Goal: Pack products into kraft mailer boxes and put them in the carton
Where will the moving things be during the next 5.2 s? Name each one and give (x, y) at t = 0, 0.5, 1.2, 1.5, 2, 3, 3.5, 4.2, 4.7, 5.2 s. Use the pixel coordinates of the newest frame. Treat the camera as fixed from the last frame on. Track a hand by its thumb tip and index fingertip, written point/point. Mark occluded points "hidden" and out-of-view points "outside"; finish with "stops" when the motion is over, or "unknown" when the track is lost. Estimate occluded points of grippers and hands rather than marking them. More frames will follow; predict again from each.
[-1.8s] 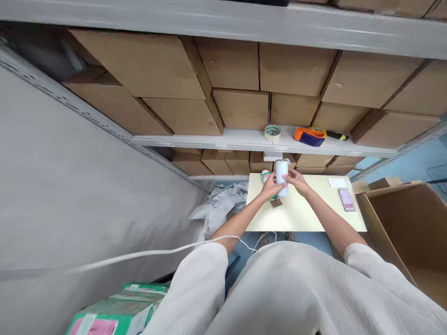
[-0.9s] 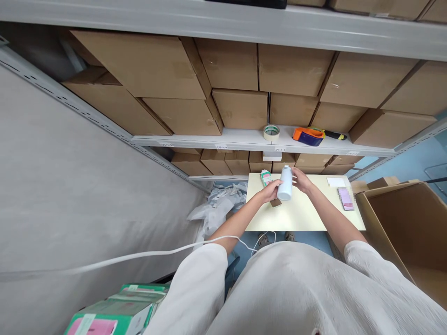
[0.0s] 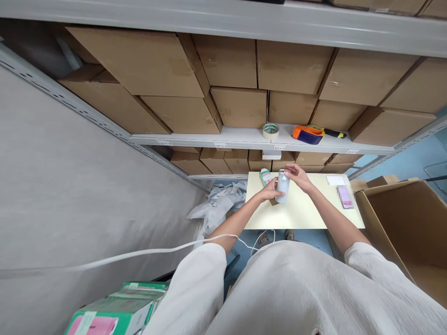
pale blue bottle with silver cap: (282, 186) (277, 181) (286, 181) (289, 183) (292, 181) (284, 169) (280, 171) (282, 178) (282, 178) (281, 183)
green and white product box: (267, 179) (267, 179) (269, 182) (269, 180) (267, 179) (269, 182) (269, 182) (269, 184) (272, 184) (276, 185)
left hand: (287, 196)/(284, 180) (277, 191)/(277, 175) (273, 194)/(275, 180) (273, 197)/(278, 186) (273, 192)/(278, 185) (273, 187)/(273, 176) (275, 189)/(271, 173) (275, 192)/(274, 177) (277, 192)/(276, 175) (280, 193)/(280, 178)
right hand: (285, 173)/(285, 166) (277, 191)/(275, 174) (286, 186)/(288, 174) (288, 187)/(291, 176) (291, 184)/(295, 173) (286, 172)/(293, 159) (283, 177)/(290, 164) (286, 174)/(290, 165) (282, 181)/(285, 170) (284, 187)/(284, 181)

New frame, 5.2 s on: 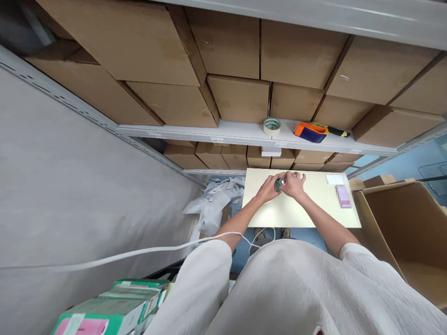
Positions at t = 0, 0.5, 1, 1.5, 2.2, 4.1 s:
left hand: (279, 192)/(280, 176) (276, 192)/(273, 176) (273, 192)/(274, 182) (272, 191)/(271, 179) (273, 192)/(272, 179) (278, 194)/(280, 184)
right hand: (283, 186)/(284, 180) (277, 187)/(279, 180) (275, 188)/(277, 183) (283, 186)/(283, 170) (275, 185)/(277, 180) (287, 192)/(281, 182)

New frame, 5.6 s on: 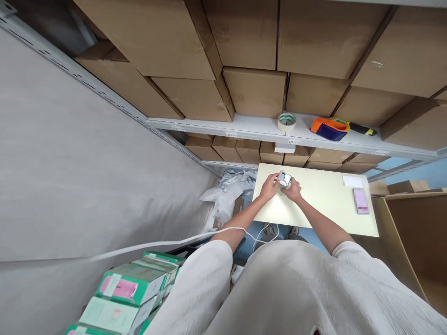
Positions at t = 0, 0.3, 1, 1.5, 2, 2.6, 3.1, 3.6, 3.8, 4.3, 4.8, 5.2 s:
left hand: (278, 180)/(280, 174) (279, 183)/(282, 175) (284, 183)/(284, 176) (285, 183)/(286, 176) (285, 184)/(286, 177) (285, 185)/(286, 177) (285, 186)/(286, 179) (283, 183)/(286, 177) (284, 184)/(286, 177) (285, 185)/(287, 178) (284, 185)/(285, 176) (281, 183)/(284, 174)
right hand: (281, 189)/(287, 180) (282, 188)/(288, 176) (292, 184)/(287, 181) (290, 180)/(288, 176) (292, 180)/(289, 177) (291, 184)/(288, 182) (290, 185)/(288, 185) (289, 181)/(291, 177) (290, 179)/(291, 177) (293, 182)/(289, 180) (294, 182)/(291, 180) (289, 185)/(290, 179)

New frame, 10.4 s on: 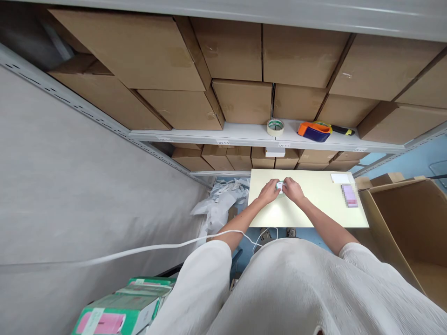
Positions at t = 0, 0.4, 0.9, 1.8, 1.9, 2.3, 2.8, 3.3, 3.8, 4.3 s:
left hand: (279, 189)/(281, 182) (278, 189)/(278, 181) (279, 189)/(279, 181) (278, 190)/(278, 183) (278, 189)/(278, 182) (281, 194)/(280, 184) (274, 193)/(278, 184) (266, 194)/(271, 180) (275, 196)/(276, 186) (269, 192)/(270, 181)
right hand: (285, 186)/(283, 183) (284, 186)/(282, 183) (285, 186)/(283, 182) (284, 184)/(284, 184) (284, 184)/(284, 184) (285, 186)/(285, 183) (284, 189)/(282, 185) (287, 195)/(282, 182) (278, 194)/(272, 179) (279, 190)/(274, 183)

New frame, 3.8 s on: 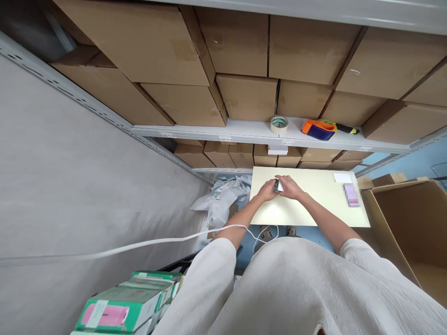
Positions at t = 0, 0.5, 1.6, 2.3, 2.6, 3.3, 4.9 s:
green and white product box: (278, 186) (275, 188) (263, 170) (262, 165) stops
orange and blue tape dispenser: (319, 129) (319, 129) (319, 129) (319, 129) (319, 129) (320, 131) (349, 207)
left hand: (277, 194)/(278, 184) (271, 190)/(273, 179) (264, 174)/(262, 161) (258, 172)/(262, 161) (259, 172)/(264, 163) (281, 180)/(286, 172) (318, 210)/(321, 202)
right hand: (280, 192)/(274, 177) (281, 188)/(276, 181) (269, 179)/(265, 167) (278, 173)/(274, 166) (294, 164)/(290, 159) (321, 141)/(323, 134) (340, 208)/(340, 205)

